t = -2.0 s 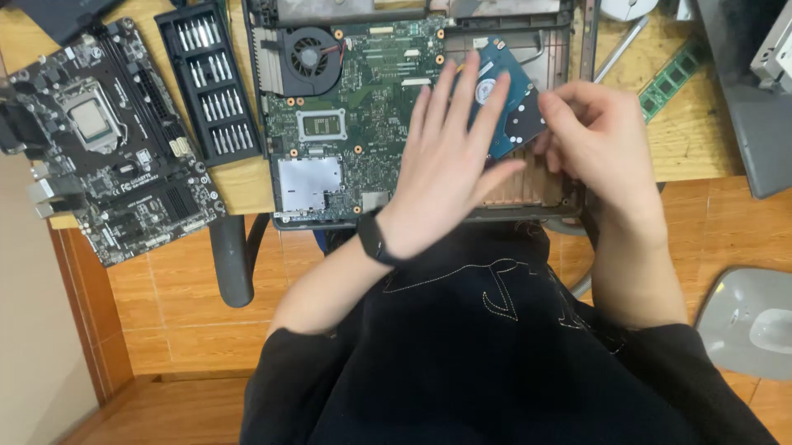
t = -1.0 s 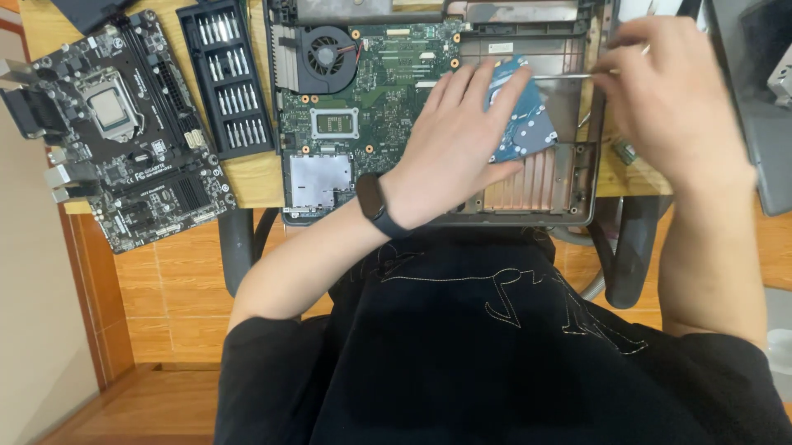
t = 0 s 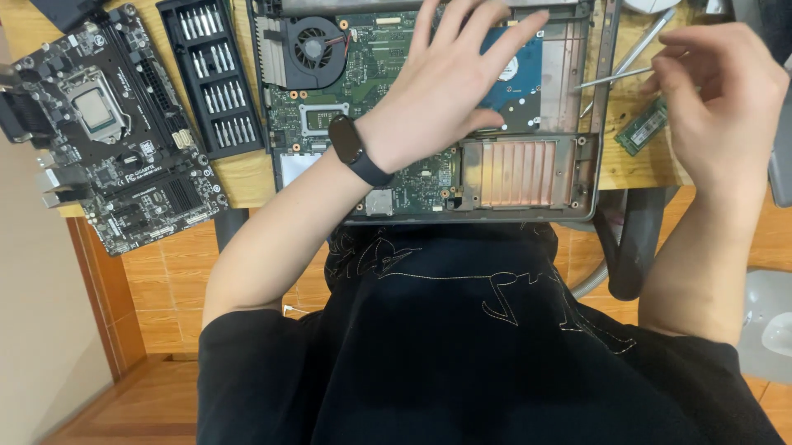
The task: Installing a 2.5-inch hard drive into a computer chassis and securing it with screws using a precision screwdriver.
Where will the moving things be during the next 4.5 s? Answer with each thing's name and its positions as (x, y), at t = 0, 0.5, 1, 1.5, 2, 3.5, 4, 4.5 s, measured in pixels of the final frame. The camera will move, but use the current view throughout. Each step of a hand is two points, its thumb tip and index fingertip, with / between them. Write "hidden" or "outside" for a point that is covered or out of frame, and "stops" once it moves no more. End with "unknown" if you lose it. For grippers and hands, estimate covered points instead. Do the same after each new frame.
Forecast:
small L-shaped metal wrench: (621, 77) (615, 63) (533, 48) (523, 49) (532, 62) hidden hidden hidden
silver precision screwdriver: (645, 41) (645, 41) hidden hidden hidden (645, 66) (576, 41) (558, 39)
left hand: (496, 115)/(538, 15) (506, 74)/(521, 36) (517, 67)/(522, 50) (510, 72)/(516, 59) (516, 84)/(524, 70) (456, 21)/(453, 12) (455, 14)/(450, 3) (455, 14)/(449, 4)
right hand: (673, 69)/(673, 59) (649, 64)/(666, 56) (549, 70)/(572, 33) (627, 14)/(614, 9) (628, 10)/(614, 7) (654, 63)/(653, 68) (581, 46)/(589, 18) (554, 53)/(568, 36)

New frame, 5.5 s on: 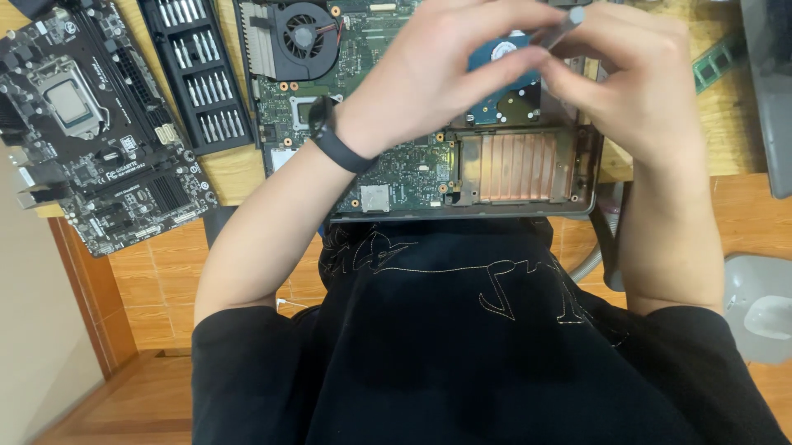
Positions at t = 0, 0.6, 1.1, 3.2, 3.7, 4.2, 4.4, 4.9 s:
silver precision screwdriver: (557, 32) (559, 45) (555, 48) (555, 57) (547, 56) (605, 46) (656, 48) (690, 66)
left hand: (536, 58)/(559, 21) (551, 68)/(549, 40) (562, 73)/(570, 33) (558, 73)/(546, 52) (554, 73)/(528, 43) (538, 58)/(527, 34) (513, 67)/(521, 51) (595, 142)/(607, 111)
right hand: (549, 63)/(548, 39) (549, 74)/(550, 56) (535, 74)/(550, 50) unknown

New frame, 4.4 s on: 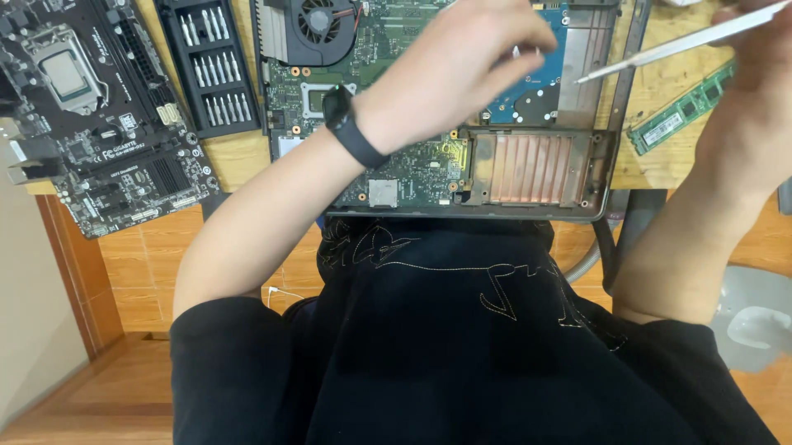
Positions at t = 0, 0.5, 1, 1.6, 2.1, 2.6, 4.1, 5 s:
silver precision screwdriver: (687, 43) (729, 63) (718, 66) (677, 85) (632, 113) (644, 132) (636, 124) (594, 129)
left hand: (539, 54)/(549, 37) (629, 139)/(647, 106) (632, 148)/(649, 119) (631, 155)/(649, 114) (651, 183)/(669, 144) (658, 183)/(678, 139) (656, 179)/(680, 135) (586, 156)/(589, 131)
right hand: (789, 40)/(753, 16) outside/(784, 37) (778, 39)/(756, 41) (702, 61)/(695, 62) (618, 99)/(613, 83) (621, 108)/(606, 98) (624, 119)/(614, 107) (612, 125)/(616, 93)

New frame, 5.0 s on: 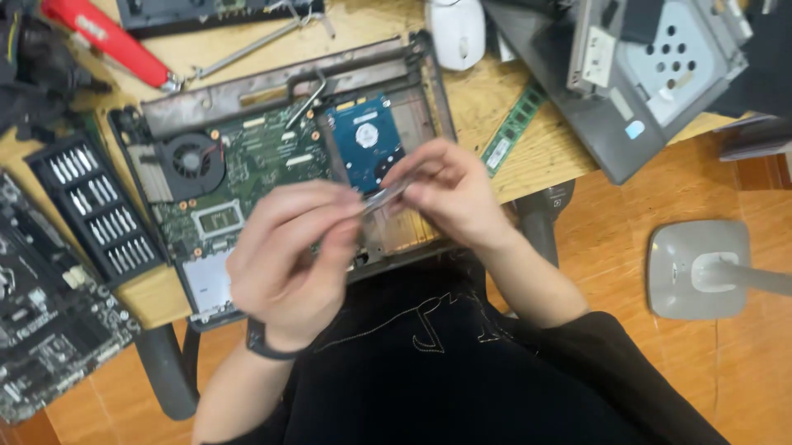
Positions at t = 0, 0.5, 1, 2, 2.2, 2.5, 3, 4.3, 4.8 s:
silver precision screwdriver: (390, 194) (377, 228) (382, 210) (398, 215) (404, 211) (402, 216) (414, 211) (423, 199) (428, 164)
left hand: (366, 220)/(353, 206) (321, 221)/(332, 218) (314, 221)/(318, 207) (348, 224)/(340, 213) (280, 205)/(275, 209) (345, 214)/(337, 213) (361, 220)/(360, 206) (369, 214)/(384, 202) (213, 198)/(219, 176)
right hand: (419, 183)/(414, 161) (384, 238)/(370, 222) (395, 218)/(379, 214) (391, 217)/(387, 199) (397, 214)/(394, 198) (397, 218)/(386, 200) (416, 212)/(403, 193) (428, 200)/(422, 183) (425, 172)/(424, 164)

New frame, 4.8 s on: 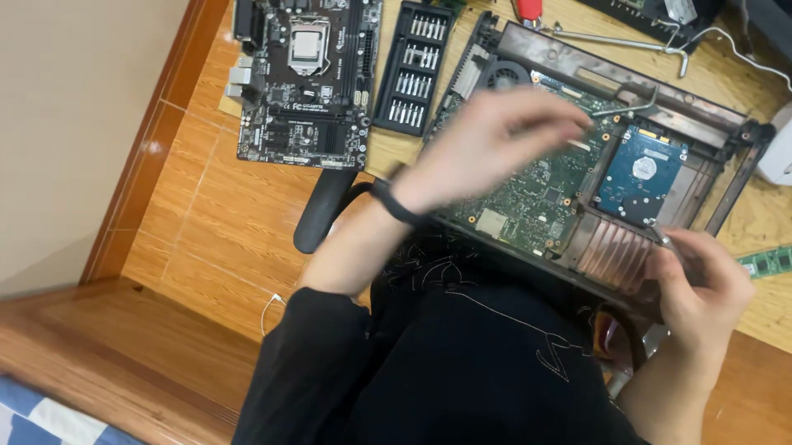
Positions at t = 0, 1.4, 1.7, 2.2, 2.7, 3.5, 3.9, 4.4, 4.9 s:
silver precision screwdriver: (668, 246) (683, 236) (680, 234) (685, 232) (683, 231) (684, 231) (680, 232) (687, 226) (618, 272)
left hand: (564, 133)/(580, 123) (415, 79)/(415, 46) (416, 83)/(415, 55) (421, 87)/(414, 58) (419, 81)/(412, 57) (422, 71)/(406, 48) (404, 58)/(407, 48) (529, 207)/(542, 213) (560, 251)/(572, 240)
right hand: (659, 250)/(664, 243) (676, 249)/(682, 241) (674, 247)/(678, 240) (678, 243)/(682, 236) (677, 239)/(680, 234) (680, 246)/(685, 239) (678, 244)/(680, 240) (683, 238)/(711, 234) (614, 281)/(619, 262)

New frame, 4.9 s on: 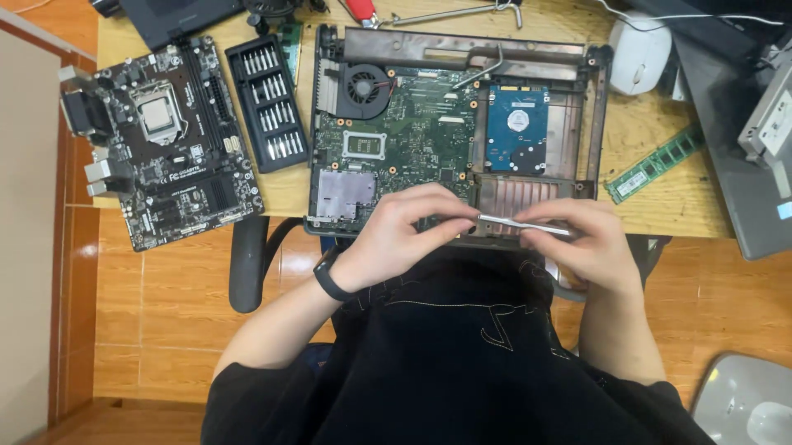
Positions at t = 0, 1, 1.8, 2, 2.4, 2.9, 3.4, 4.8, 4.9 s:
silver precision screwdriver: (525, 226) (530, 231) (555, 217) (597, 168) (570, 96) (546, 75) (521, 72) (504, 90) (502, 85)
left hand: (463, 228)/(471, 214) (460, 239)/(479, 225) (492, 249)/(502, 207) (494, 233)/(496, 173) (492, 238)/(495, 179) (486, 226)/(495, 180) (485, 226)/(495, 182) (521, 67)/(516, 62) (512, 63)/(502, 65)
right hand: (530, 233)/(528, 214) (528, 240)/(519, 223) (525, 230)/(514, 216) (557, 184)/(546, 173) (536, 109)/(532, 105) (521, 89)/(519, 84) (510, 88)/(510, 82) (502, 103)/(506, 87) (503, 102)/(508, 91)

